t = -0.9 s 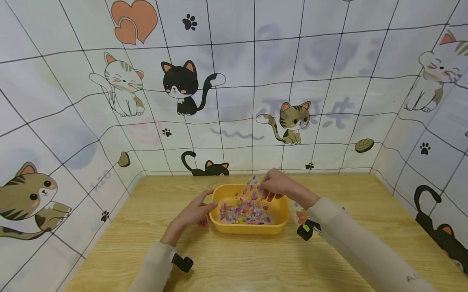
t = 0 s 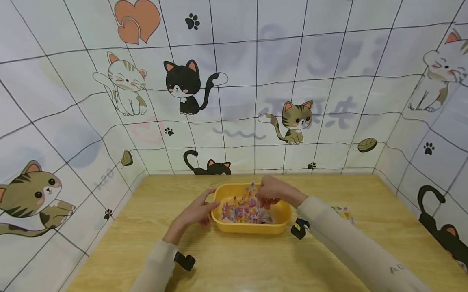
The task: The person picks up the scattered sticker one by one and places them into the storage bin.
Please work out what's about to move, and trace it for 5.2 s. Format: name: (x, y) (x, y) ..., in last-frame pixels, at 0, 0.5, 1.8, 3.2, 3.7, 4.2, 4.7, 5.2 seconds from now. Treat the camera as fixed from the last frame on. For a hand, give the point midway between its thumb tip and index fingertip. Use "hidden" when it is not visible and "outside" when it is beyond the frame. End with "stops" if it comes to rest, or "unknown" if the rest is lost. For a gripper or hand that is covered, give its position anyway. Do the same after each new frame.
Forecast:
right hand: (262, 201) (263, 200) (268, 201) (269, 203) (267, 191) (274, 186) (298, 192) (320, 193)

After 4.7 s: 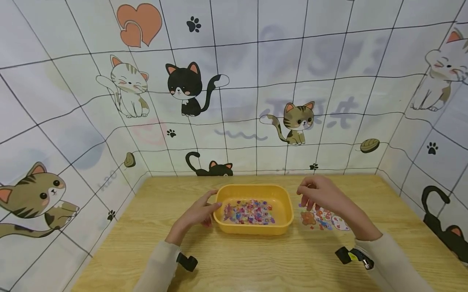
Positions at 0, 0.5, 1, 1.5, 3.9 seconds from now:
right hand: (300, 192) (322, 194) (347, 201) (354, 213) unknown

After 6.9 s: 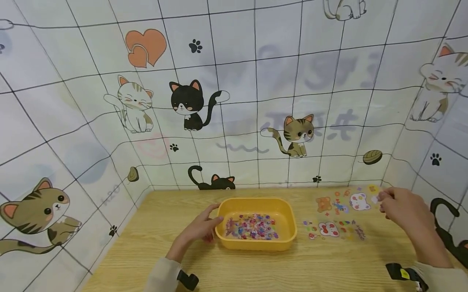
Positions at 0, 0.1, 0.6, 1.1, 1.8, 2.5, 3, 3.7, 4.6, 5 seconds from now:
sticker sheet with orange bear and white cat: (347, 202) (347, 202) (351, 199) (348, 194) (341, 193) (324, 187) (314, 185) (298, 189) (277, 200) (267, 204)
right hand: (385, 193) (386, 193) (389, 194) (389, 189) (379, 185) (360, 178) (346, 175) (324, 177) (298, 189) (288, 194)

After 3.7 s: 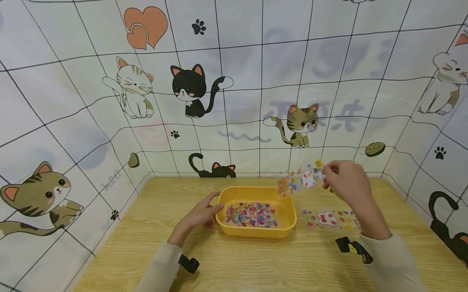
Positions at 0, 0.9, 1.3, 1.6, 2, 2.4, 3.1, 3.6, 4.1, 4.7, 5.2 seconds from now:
sticker sheet with orange bear and white cat: (300, 180) (278, 190) (268, 194) (260, 196) (256, 197) (249, 201) (249, 205) (252, 212) stops
right hand: (326, 169) (300, 181) (290, 186) (281, 188) (276, 188) (267, 191) (272, 199) (277, 200) (277, 197) (276, 199) (273, 198)

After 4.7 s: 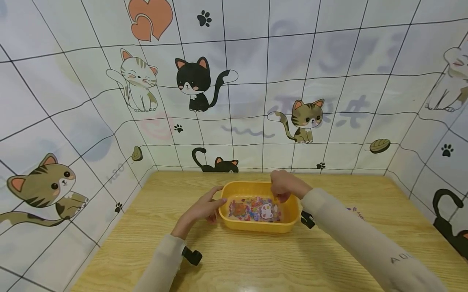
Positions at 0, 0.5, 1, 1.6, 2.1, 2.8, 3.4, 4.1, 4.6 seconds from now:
right hand: (279, 194) (276, 194) (280, 196) (278, 200) (275, 203) (272, 200) (276, 190) (318, 186) (330, 194)

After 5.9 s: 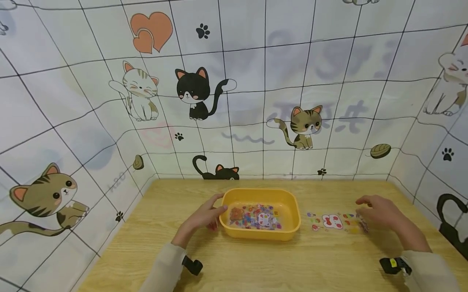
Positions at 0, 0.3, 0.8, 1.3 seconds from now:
right hand: (360, 206) (361, 211) (361, 218) (361, 219)

